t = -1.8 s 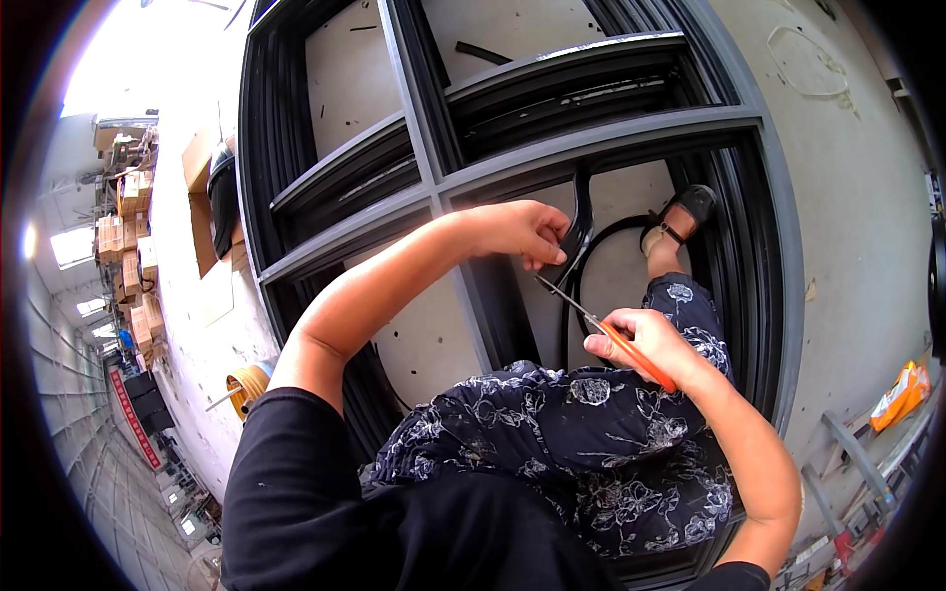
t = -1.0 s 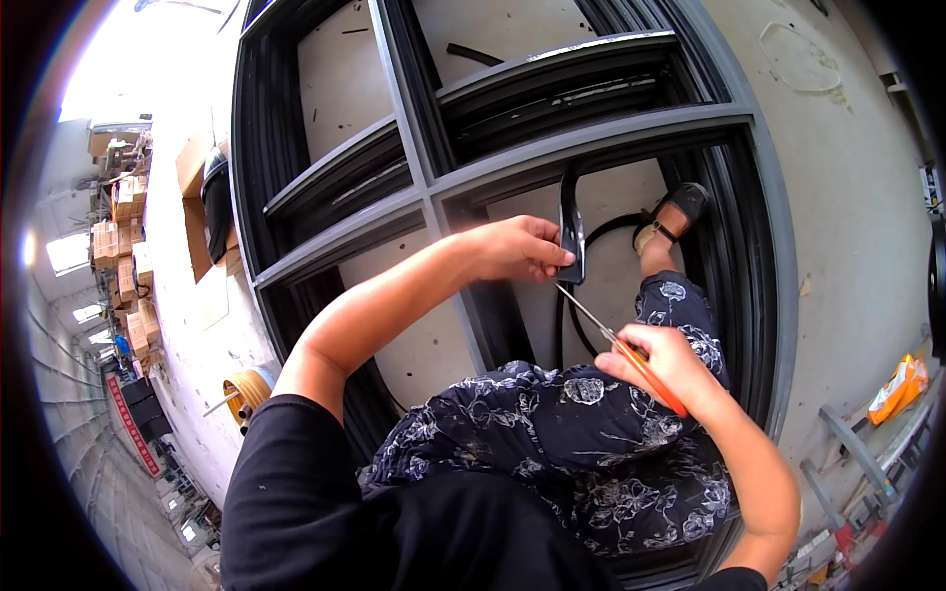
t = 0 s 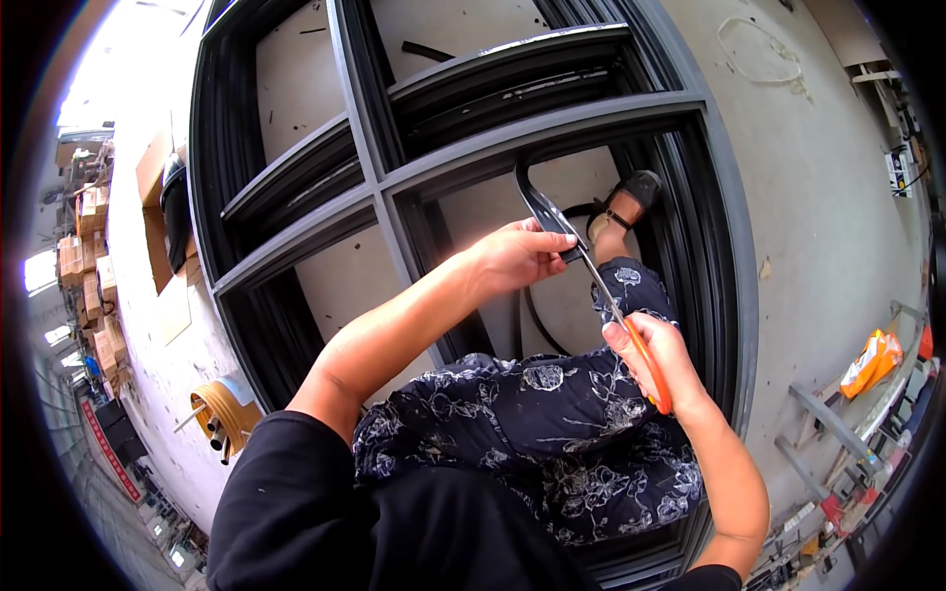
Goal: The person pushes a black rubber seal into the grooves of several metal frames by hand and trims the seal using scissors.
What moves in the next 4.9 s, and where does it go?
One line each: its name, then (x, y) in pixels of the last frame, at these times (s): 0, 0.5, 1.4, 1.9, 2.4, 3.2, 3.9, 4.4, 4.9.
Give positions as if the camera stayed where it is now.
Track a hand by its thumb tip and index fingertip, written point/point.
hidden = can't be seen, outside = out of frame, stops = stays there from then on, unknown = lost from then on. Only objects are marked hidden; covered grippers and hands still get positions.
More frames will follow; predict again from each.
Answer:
orange-handled scissors: (624, 324) (629, 334) (583, 304) (572, 308) (641, 288) (694, 537) (560, 535) (673, 517) (712, 480)
long black rubber seal: (537, 204) (531, 205) (522, 209) (513, 207) (476, 186) hidden hidden hidden hidden
left hand: (568, 238)/(568, 233) (544, 242)/(546, 241) (517, 267)/(514, 263) (503, 261)/(504, 265) (424, 224)/(419, 216) (440, 192)/(430, 184) (455, 272)/(453, 266) (499, 317)/(501, 319) (503, 334)/(509, 338)
right hand: (603, 328)/(628, 355) (605, 348)/(625, 358) (560, 321)/(594, 330) (556, 336)/(587, 324) (614, 294)/(626, 293) (713, 530)/(707, 528) (565, 530)/(562, 533) (668, 514)/(676, 511) (702, 479)/(716, 470)

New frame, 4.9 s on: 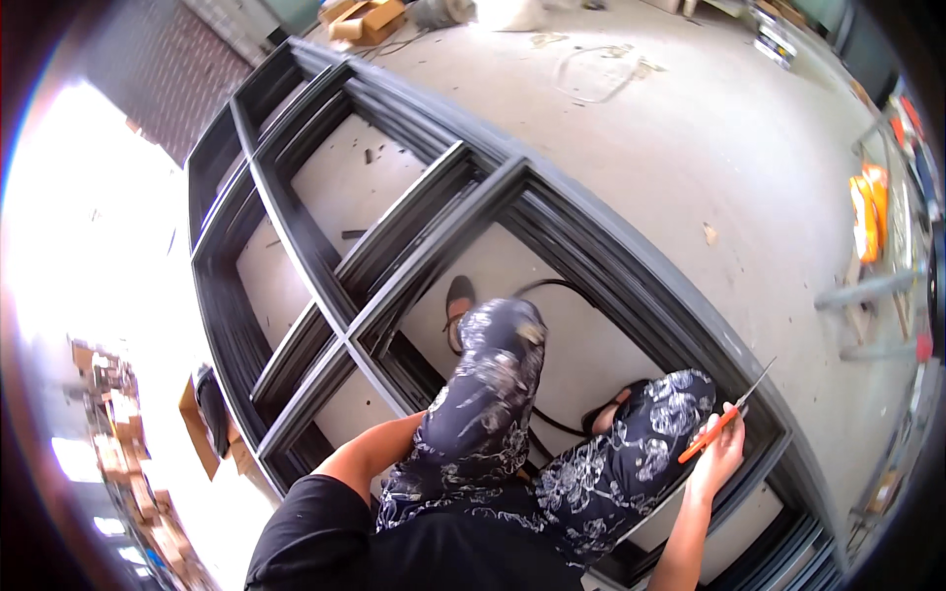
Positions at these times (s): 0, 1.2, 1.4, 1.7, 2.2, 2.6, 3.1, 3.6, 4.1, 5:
orange-handled scissors: (730, 414) (401, 221) (404, 226) (397, 213) (487, 172) (653, 369) (626, 472) (659, 526) (623, 512) (691, 536)
short black rubber seal piece: (355, 233) (355, 233) (360, 230) (350, 219) (363, 136) (584, 221) (709, 387) (639, 471) (617, 480) (591, 468)
left hand: (485, 403)/(495, 406) (379, 305)/(342, 287) (380, 306)/(340, 286) (377, 306)/(340, 287) (364, 303)/(331, 288) (382, 270)/(361, 255) (713, 337)/(714, 336) (674, 449)/(668, 457) (632, 477)/(620, 485) (632, 452)/(632, 457)
right hand: (716, 419)/(729, 404) (405, 222)/(411, 213) (409, 226)/(412, 218) (399, 215)/(405, 206) (491, 184)/(496, 164) (649, 394)/(666, 358) (618, 492)/(637, 468) (632, 537)/(655, 514) (592, 525)/(614, 495) (690, 534)/(684, 525)

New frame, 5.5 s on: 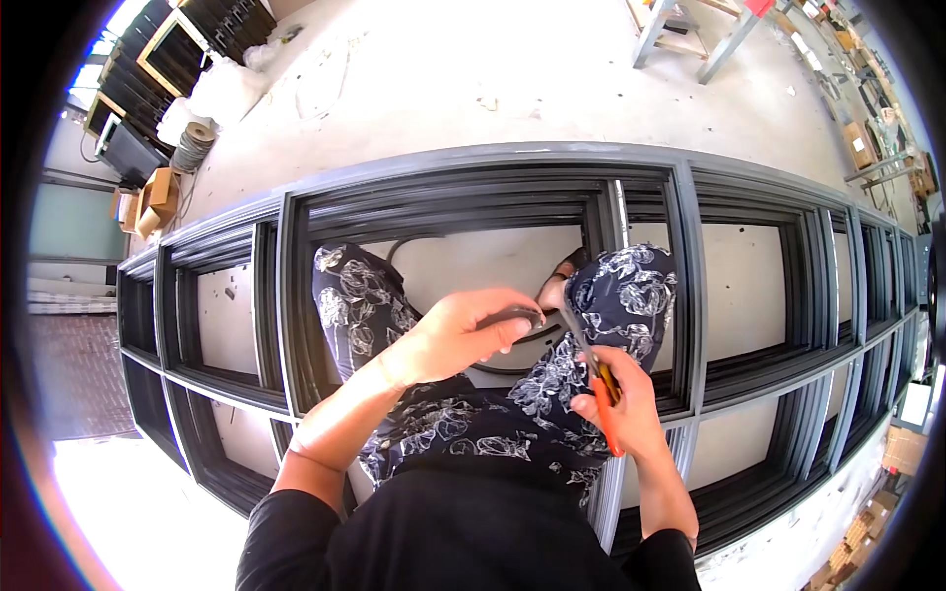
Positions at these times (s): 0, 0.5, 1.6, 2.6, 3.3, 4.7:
orange-handled scissors: (594, 375) (562, 369) (695, 407) hidden hidden hidden
short black rubber seal piece: (500, 318) (469, 345) (381, 294) (273, 317) (286, 276) (825, 190)
medium black rubber seal piece: (500, 371) (500, 371) (500, 371) (498, 382) (497, 356) (727, 334)
left hand: (527, 325)/(539, 318) (505, 338)/(510, 351) (389, 230)/(405, 230) (281, 306)/(278, 303) (294, 279)/(288, 265) (861, 219)/(857, 142)
right hand: (567, 405)/(591, 357) (539, 412)/(556, 350) (689, 409)/(704, 406) (522, 362)/(522, 364) (530, 336)/(530, 345) (740, 243)/(760, 282)

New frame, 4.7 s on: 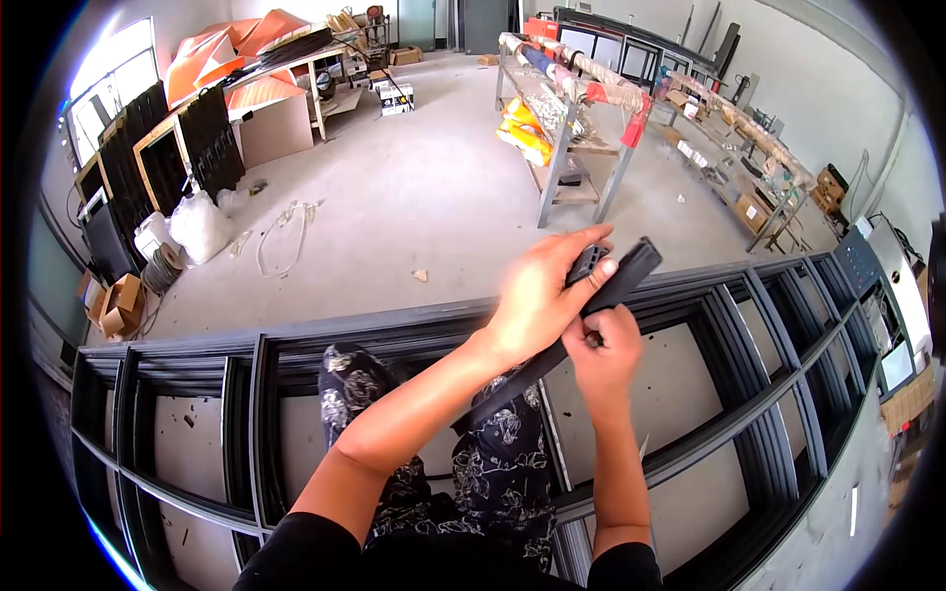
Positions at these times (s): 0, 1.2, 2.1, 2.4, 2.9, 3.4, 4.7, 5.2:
orange-handled scissors: hidden (633, 482) (519, 438) (501, 432) (504, 437) (506, 441) (640, 495) (639, 477)
short black rubber seal piece: (582, 269) (447, 406) (457, 408) (449, 407) (449, 408) (448, 409) hidden (585, 313)
medium black rubber seal piece: (554, 352) (428, 390) (429, 405) (410, 410) (409, 412) (410, 412) hidden (593, 308)
left hand: (605, 270)/(602, 236) (482, 390)/(484, 392) (477, 411)/(479, 404) (466, 409)/(468, 402) (466, 412)/(469, 407) (466, 414)/(474, 412) unknown
right hand: (568, 318)/(584, 332) (623, 507)/(643, 489) (506, 464)/(518, 444) (489, 460)/(503, 439) (489, 460)/(510, 450) (494, 471)/(508, 447) (634, 496)/(651, 491) (633, 483)/(649, 480)

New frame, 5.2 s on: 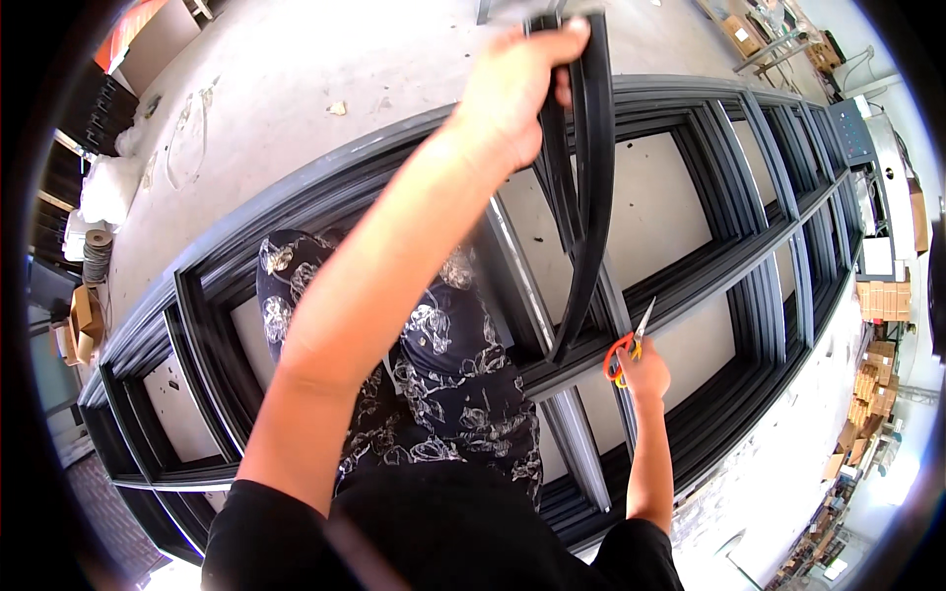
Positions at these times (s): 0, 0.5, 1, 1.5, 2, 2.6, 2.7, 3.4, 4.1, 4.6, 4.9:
orange-handled scissors: (633, 344) (607, 304) (607, 304) (607, 304) (607, 304) (607, 304) (607, 304) (607, 304) (607, 304) (630, 345) (632, 349)
short black rubber seal piece: (556, 148) (551, 183) (545, 197) (549, 178) (549, 178) (538, 242) (534, 246) (458, 180) (314, 342) (382, 352) (385, 364)
medium black rubber seal piece: (596, 199) (573, 187) (558, 203) (565, 233) (560, 229) (554, 229) (552, 229) (519, 168) (400, 104) (323, 214) (325, 228)
left hand: (581, 30)/(598, 45) (553, 93)/(559, 107) (557, 177)/(545, 176) (552, 173)/(534, 164) (553, 178)/(537, 166) (549, 172)/(531, 169) (550, 172)/(532, 173) (481, 137)/(492, 149) (342, 291)/(351, 288) (392, 288)/(398, 289) (397, 301)/(401, 302)
right hand: (625, 348)/(643, 344) (567, 204)/(563, 213) (552, 208)/(563, 223) (543, 130)/(561, 115) (533, 134)/(555, 120) (530, 133)/(555, 118) (529, 130)/(554, 119) (555, 212)/(553, 217) (455, 138)/(470, 101) (609, 364)/(634, 346) (619, 359)/(643, 346)

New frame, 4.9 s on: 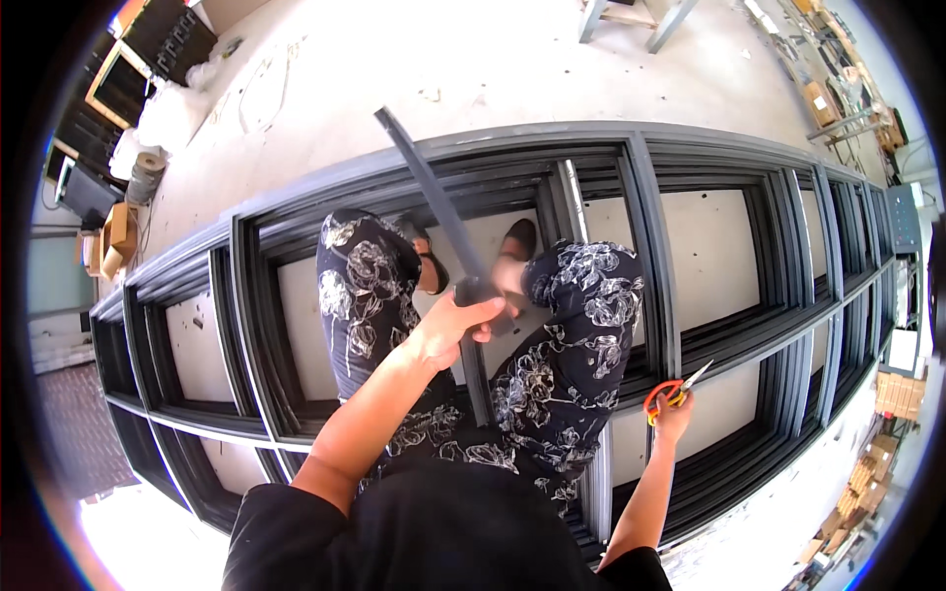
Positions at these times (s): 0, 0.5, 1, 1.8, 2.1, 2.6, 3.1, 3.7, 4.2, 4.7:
orange-handled scissors: (678, 390) (578, 426) (554, 429) (548, 426) (579, 427) (572, 396) (570, 400) (653, 393) (682, 397) (683, 385)
short black rubber seal piece: (473, 359) (461, 372) (452, 367) (451, 364) (424, 361) (411, 366) (418, 372) (423, 362) (447, 245) (475, 187)
medium black rubber seal piece: (442, 210) (442, 232) (432, 233) (433, 232) (436, 233) (456, 246) (484, 249) (502, 245) (510, 188) (568, 161)
left hand: (501, 300)/(503, 301) (497, 310)/(498, 313) (487, 310)/(490, 311) (487, 306)/(490, 307) (480, 317)/(481, 311) (468, 341)/(473, 308) (478, 356)/(483, 334) (484, 343)/(485, 330) (475, 244)/(474, 235) (548, 186)/(542, 158)
right hand: (663, 397)/(686, 390) (559, 451)/(559, 415) (530, 443)/(535, 422) (519, 438)/(525, 429) (556, 453)/(558, 430) (556, 443)/(562, 403) (556, 443)/(567, 410) (635, 405)/(638, 395) (674, 394)/(686, 399) (698, 292)/(734, 264)

